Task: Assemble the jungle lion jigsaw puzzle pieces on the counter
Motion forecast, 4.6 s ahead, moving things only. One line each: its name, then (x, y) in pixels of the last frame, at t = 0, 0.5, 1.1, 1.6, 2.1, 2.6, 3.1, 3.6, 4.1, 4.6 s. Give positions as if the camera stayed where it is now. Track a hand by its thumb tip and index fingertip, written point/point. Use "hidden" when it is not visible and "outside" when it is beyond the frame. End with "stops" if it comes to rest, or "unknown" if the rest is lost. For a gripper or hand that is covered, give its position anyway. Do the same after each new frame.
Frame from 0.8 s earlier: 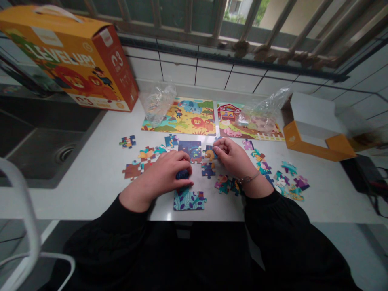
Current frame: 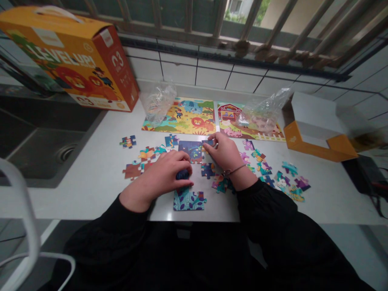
dark blue patterned puzzle piece: (207, 171) (207, 171) (207, 171) (207, 171) (206, 170) (214, 165) (215, 159) (208, 158) stops
left hand: (193, 183)/(189, 176) (193, 184)/(189, 176) (194, 181)/(189, 175) (200, 162)/(199, 159) (195, 159)/(204, 149) (195, 159)/(204, 150) (196, 159)/(202, 151) (195, 161)/(203, 153) (198, 162)/(203, 159) (198, 164)/(202, 157)
right hand: (205, 145)/(209, 141) (203, 146)/(208, 142) (204, 145)/(205, 145) (204, 146)/(202, 149) (209, 180)/(203, 166) (210, 160)/(213, 163) (215, 150)/(211, 146) (210, 153)/(210, 153) stops

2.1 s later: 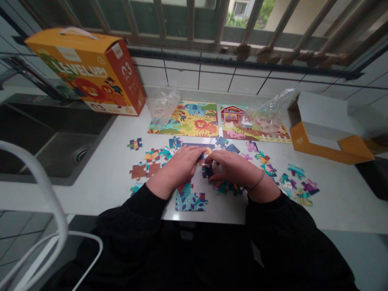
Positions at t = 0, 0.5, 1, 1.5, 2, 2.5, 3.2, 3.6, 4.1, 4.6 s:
dark blue patterned puzzle piece: (207, 171) (216, 167) (217, 160) (210, 159) (209, 160) (209, 160) (209, 160) (210, 159) (217, 153) (209, 160)
left hand: (198, 160)/(207, 150) (198, 160)/(207, 152) (198, 161)/(205, 153) (197, 162)/(205, 154) (200, 163)/(206, 160) (200, 165)/(205, 159) (200, 165)/(205, 160) stops
right hand: (211, 181)/(206, 168) (212, 162)/(215, 164) (217, 152)/(214, 148) (213, 154)/(212, 155) (214, 156)/(213, 156) (213, 157)/(213, 157) (213, 157)/(215, 156) (212, 167)/(215, 157) (216, 155)/(213, 146) (212, 157)/(212, 154)

